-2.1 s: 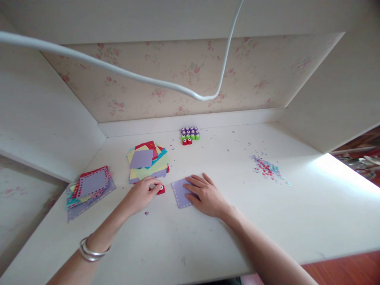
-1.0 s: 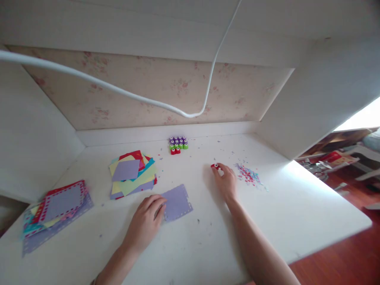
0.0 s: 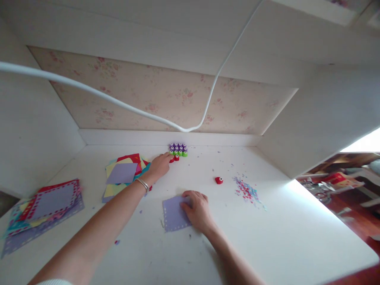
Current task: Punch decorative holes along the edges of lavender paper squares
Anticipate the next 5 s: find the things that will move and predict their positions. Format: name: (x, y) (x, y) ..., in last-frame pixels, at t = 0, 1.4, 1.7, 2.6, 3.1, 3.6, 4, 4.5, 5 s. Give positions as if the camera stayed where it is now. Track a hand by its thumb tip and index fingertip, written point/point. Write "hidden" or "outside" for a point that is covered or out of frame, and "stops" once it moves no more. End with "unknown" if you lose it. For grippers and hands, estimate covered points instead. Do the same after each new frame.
lavender paper square: (177, 213) (172, 211) (174, 211) (175, 211) (173, 213) (169, 214) stops
red craft punch: (172, 160) (156, 204) (157, 204) (157, 204) (159, 205) (158, 205) (157, 205) (160, 204) (161, 205)
left hand: (167, 162)/(174, 158) (154, 208)/(159, 200) (155, 208)/(158, 201) (154, 208)/(158, 200) (157, 209)/(161, 201) (156, 207)/(161, 201) (156, 206)/(161, 200) (161, 200)/(161, 204) (160, 204)/(161, 204)
right hand: (184, 204)/(182, 197) (182, 198)/(183, 190) (183, 198)/(183, 189) (182, 198)/(183, 190) (180, 200)/(179, 191) (173, 212)/(169, 203) stops

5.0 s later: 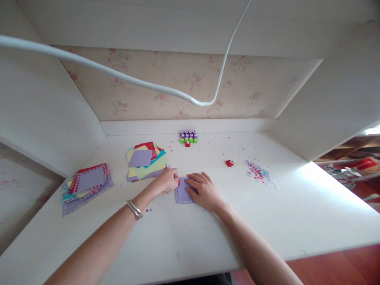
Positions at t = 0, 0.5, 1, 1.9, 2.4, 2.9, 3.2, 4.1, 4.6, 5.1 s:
lavender paper square: (185, 191) (185, 191) (186, 190) (194, 200) (197, 194) (199, 198) (199, 195) stops
red craft punch: (178, 182) (177, 182) (175, 183) (180, 187) (174, 179) (208, 164) (217, 161) (227, 164) stops
red craft punch: (188, 144) (188, 144) (188, 144) (188, 144) (188, 144) (188, 144) (188, 144) (188, 144) (186, 146) (173, 176)
left hand: (176, 182)/(177, 182) (175, 177)/(177, 181) (176, 187)/(180, 182) (172, 191)/(182, 185) (173, 183)/(172, 174) (207, 166)/(211, 162) (216, 162)/(221, 161) (187, 147)/(191, 144) (187, 147)/(190, 148) (176, 176)/(178, 171)
right hand: (188, 189)/(184, 181) (189, 188)/(184, 181) (190, 186)/(187, 175) (193, 186)/(190, 187) (196, 183)/(194, 178) (193, 193)/(194, 182) (201, 177)/(199, 177) (208, 184)/(202, 186) (210, 168)/(206, 167) (197, 189)/(197, 177)

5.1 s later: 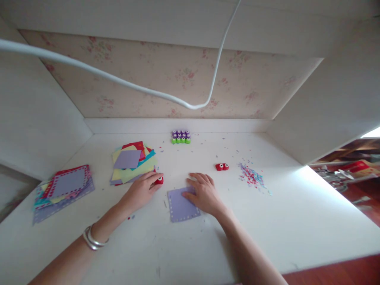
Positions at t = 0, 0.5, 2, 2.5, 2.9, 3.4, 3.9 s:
red craft punch: (159, 180) (157, 194) (159, 194) stops
left hand: (161, 181)/(165, 176) (157, 198)/(159, 192) stops
right hand: (184, 196)/(184, 182) (183, 189)/(184, 189) stops

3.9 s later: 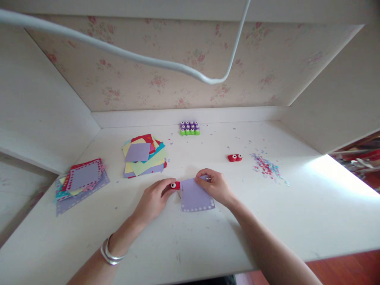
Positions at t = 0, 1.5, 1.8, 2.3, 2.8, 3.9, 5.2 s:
lavender paper square: (197, 195) (196, 196) (195, 196) (194, 198) stops
right hand: (198, 179)/(197, 179) (196, 180)/(195, 180) (196, 179)/(195, 180) (193, 183)/(191, 179) (190, 192)/(185, 186) stops

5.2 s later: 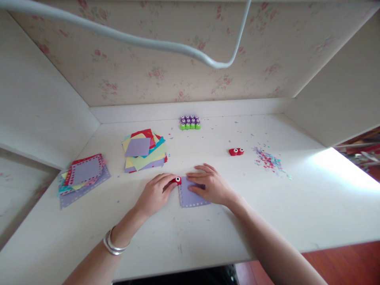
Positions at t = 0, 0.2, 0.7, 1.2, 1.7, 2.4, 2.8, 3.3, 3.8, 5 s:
right hand: (191, 188)/(186, 180) (191, 187)/(185, 180) (191, 187)/(185, 179) (191, 181)/(186, 172) stops

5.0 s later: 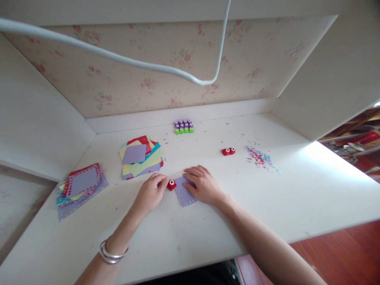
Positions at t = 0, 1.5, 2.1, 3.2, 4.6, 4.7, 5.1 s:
lavender paper square: (186, 191) (190, 193) (186, 190) (187, 199) (193, 198) stops
red craft punch: (172, 184) (170, 180) (165, 181) (163, 180) (239, 150) (244, 151) (238, 151)
left hand: (170, 180)/(172, 182) (170, 184)/(171, 175) (166, 183)/(170, 176) (175, 186)/(176, 192) (181, 203)/(186, 197) (184, 207)/(189, 200) (184, 206)/(191, 200)
right hand: (185, 185)/(182, 177) (186, 179)/(186, 177) (187, 177)/(186, 175) (189, 184)/(185, 174) (237, 152)/(239, 149) (242, 150)/(244, 148) (240, 148)/(238, 146)

